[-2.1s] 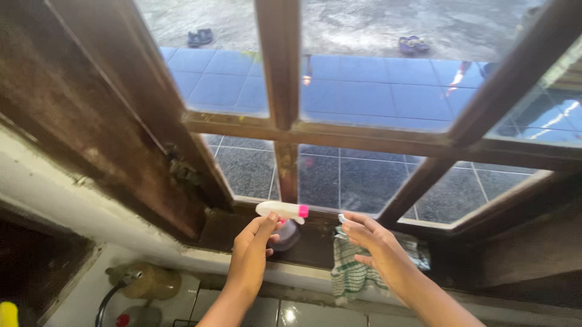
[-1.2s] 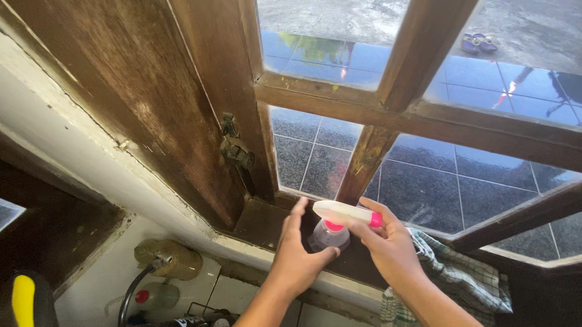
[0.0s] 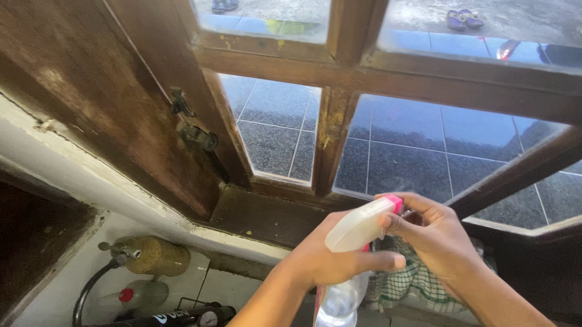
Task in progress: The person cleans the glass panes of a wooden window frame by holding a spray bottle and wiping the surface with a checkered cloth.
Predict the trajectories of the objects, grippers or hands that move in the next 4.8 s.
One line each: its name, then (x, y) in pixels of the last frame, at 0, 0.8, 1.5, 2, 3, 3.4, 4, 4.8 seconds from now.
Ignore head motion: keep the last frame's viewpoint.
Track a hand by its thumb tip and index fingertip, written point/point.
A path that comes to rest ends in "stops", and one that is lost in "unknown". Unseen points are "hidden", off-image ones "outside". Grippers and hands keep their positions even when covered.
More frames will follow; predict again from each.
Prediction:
spray bottle with pink nozzle: (350, 263) (334, 252) (358, 245) (385, 233) (394, 215) (389, 190) (381, 187) (336, 166)
green and white checkered cloth: (409, 277) (411, 247) (404, 243) (428, 243) (447, 245) (468, 243) (457, 228) (424, 171)
left hand: (401, 267)/(393, 217) (387, 244)/(375, 204) (405, 261)/(391, 202) (415, 238)/(419, 200) (434, 222)/(438, 196) (444, 207)/(422, 179) (421, 201)/(405, 197) (395, 197)/(381, 177)
right hand: (381, 218)/(376, 203) (390, 272)/(431, 219) (410, 238)/(422, 210) (428, 261)/(442, 201) (446, 225)/(469, 185) (472, 226)/(508, 218) (452, 225)/(483, 206) (407, 175)/(464, 169)

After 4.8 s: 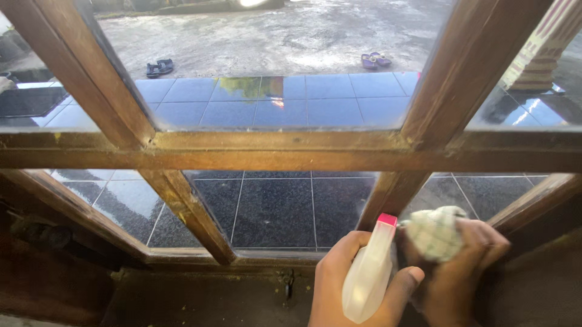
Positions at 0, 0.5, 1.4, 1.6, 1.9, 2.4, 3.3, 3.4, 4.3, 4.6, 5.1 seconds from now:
spray bottle with pink nozzle: (368, 282) (359, 284) (355, 285) (356, 287) (354, 288) (343, 286) (337, 283) (337, 283) (332, 277) stops
green and white checkered cloth: (433, 233) (452, 218) (444, 242) (428, 263) (449, 249) (473, 237) (471, 233) (465, 230) (454, 247) (476, 224) (466, 229)
left hand: (418, 276)/(393, 249) (414, 277)/(390, 251) (407, 270)/(382, 245) (410, 273)/(383, 245) (407, 272)/(379, 249) (395, 268)/(368, 247) (390, 266)/(366, 232) (394, 264)/(368, 217) (386, 266)/(362, 236) (390, 260)/(365, 215) (391, 261)/(363, 211)
right hand: (409, 232)/(466, 222) (447, 221)/(501, 196) (423, 246)/(459, 241) (418, 269)/(445, 252) (442, 238)/(484, 241) (461, 228)/(507, 223) (463, 216)/(519, 201) (453, 216)/(513, 204) (447, 246)/(470, 228) (465, 215)/(519, 197) (458, 214)/(513, 196)

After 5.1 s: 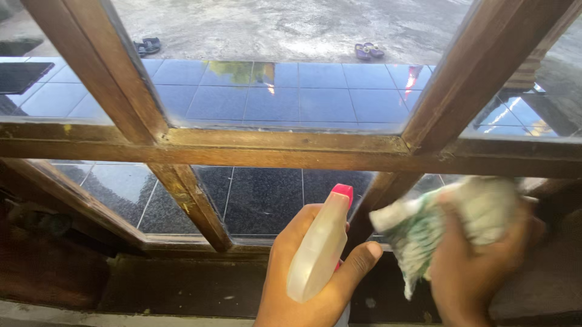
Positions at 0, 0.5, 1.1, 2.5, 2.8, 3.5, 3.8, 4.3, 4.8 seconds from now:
spray bottle with pink nozzle: (318, 261) (320, 266) (346, 263) (310, 267) (292, 264) (276, 266) (274, 265) (271, 272) (270, 270)
green and white checkered cloth: (450, 218) (425, 236) (431, 229) (407, 199) (380, 208) (413, 210) (359, 202) (375, 206) (369, 241)
left hand: (378, 247)/(353, 199) (377, 250)/(352, 216) (401, 249)/(370, 232) (358, 257)/(330, 230) (342, 252)/(314, 210) (324, 253)/(299, 235) (319, 248)/(298, 225) (315, 255)/(292, 236) (314, 254)/(291, 232)
right hand: (444, 204)/(495, 187) (413, 225)/(450, 198) (419, 231)/(452, 200) (399, 192)/(445, 174) (373, 220)/(393, 190) (394, 199)/(446, 181) (344, 207)/(374, 184) (362, 208)/(390, 195) (359, 262)/(354, 238)

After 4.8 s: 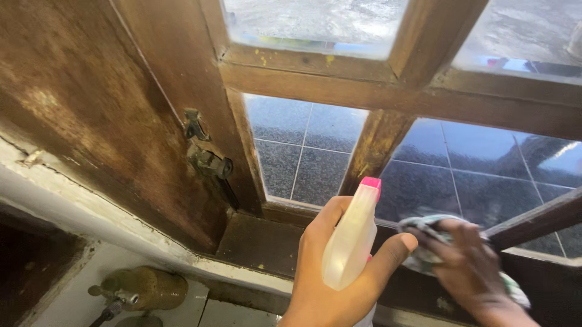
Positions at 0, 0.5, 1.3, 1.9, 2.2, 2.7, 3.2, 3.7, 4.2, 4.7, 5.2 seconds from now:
spray bottle with pink nozzle: (350, 250) (368, 255) (380, 253) (383, 254) (369, 258) (369, 250) (328, 241) (319, 239) (294, 240) (289, 239) (273, 236)
green and white checkered cloth: (432, 241) (420, 237) (519, 213) (472, 233) (485, 213) (459, 213) (495, 212) (429, 231) (403, 233) (399, 217) (381, 173)
left hand: (412, 242)/(377, 213) (432, 250)/(394, 221) (452, 247)/(410, 219) (462, 249)/(420, 219) (445, 250)/(404, 232) (423, 242)/(391, 203) (368, 243)/(354, 198) (352, 240)/(344, 195) (319, 239)/(317, 204) (312, 239)/(311, 216) (302, 240)/(296, 209)
right hand: (416, 261)/(414, 234) (392, 252)/(383, 225) (505, 213)/(536, 183) (456, 232)/(506, 210) (482, 204)/(544, 199) (435, 202)/(501, 190) (509, 193)/outside (410, 228)/(469, 194) (377, 231)/(430, 192) (375, 219)/(421, 183) (360, 175)/(405, 148)

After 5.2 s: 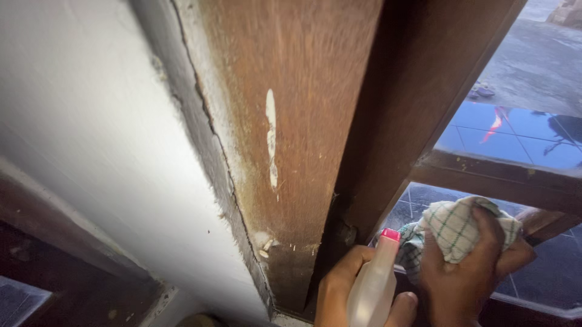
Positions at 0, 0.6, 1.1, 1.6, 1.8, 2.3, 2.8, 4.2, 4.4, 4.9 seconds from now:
spray bottle with pink nozzle: (374, 289) (347, 280) (346, 277) (340, 266) (335, 271) (337, 270) (338, 271) (364, 276) (374, 273) (455, 270)
green and white checkered cloth: (455, 232) (431, 216) (430, 240) (390, 241) (395, 257) (384, 252) (386, 252) (426, 223) (441, 248) (514, 278)
left hand: (408, 296)/(390, 265) (380, 283)/(366, 250) (378, 278)/(368, 247) (376, 269)/(360, 232) (373, 267)/(358, 231) (373, 272)/(360, 237) (377, 270)/(359, 229) (411, 282)/(390, 236) (426, 279)/(405, 234) (514, 292)/(495, 241)
right hand: (431, 231)/(479, 212) (404, 230)/(434, 204) (414, 244)/(438, 227) (370, 278)/(370, 234) (381, 284)/(377, 246) (364, 280)/(372, 246) (376, 273)/(376, 246) (413, 222)/(439, 197) (423, 245)/(456, 211) (510, 307)/(518, 272)

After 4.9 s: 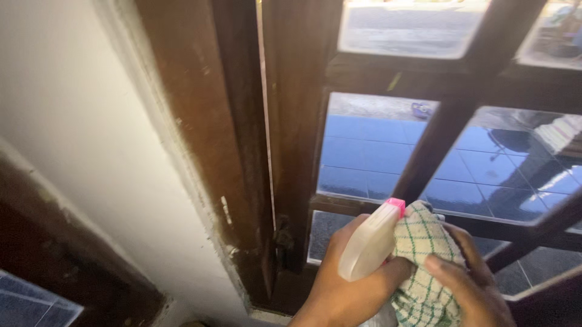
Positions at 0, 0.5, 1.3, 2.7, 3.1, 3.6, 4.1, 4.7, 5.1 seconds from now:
spray bottle with pink nozzle: (370, 254) (474, 277) (496, 271) (426, 248) (412, 258) (420, 259) (455, 270) (468, 272) (454, 271)
green and white checkered cloth: (424, 262) (511, 275) (571, 271) (508, 227) (523, 233) (543, 238) (560, 232) outside (526, 224)
left hand: (407, 267)/(401, 230) (522, 297)/(503, 250) (532, 280)/(510, 241) (472, 264)/(450, 211) (455, 269)/(432, 216) (466, 260)/(443, 227) (484, 267)/(470, 238) (501, 273)/(484, 245) (489, 267)/(470, 239)
right hand: (423, 286)/(425, 256) (496, 289)/(505, 250) (558, 263)/outside (460, 228)/(497, 207) (496, 232)/(549, 210) (512, 235)/(568, 216) (537, 225)/outside (566, 227)/outside (498, 220)/(548, 194)

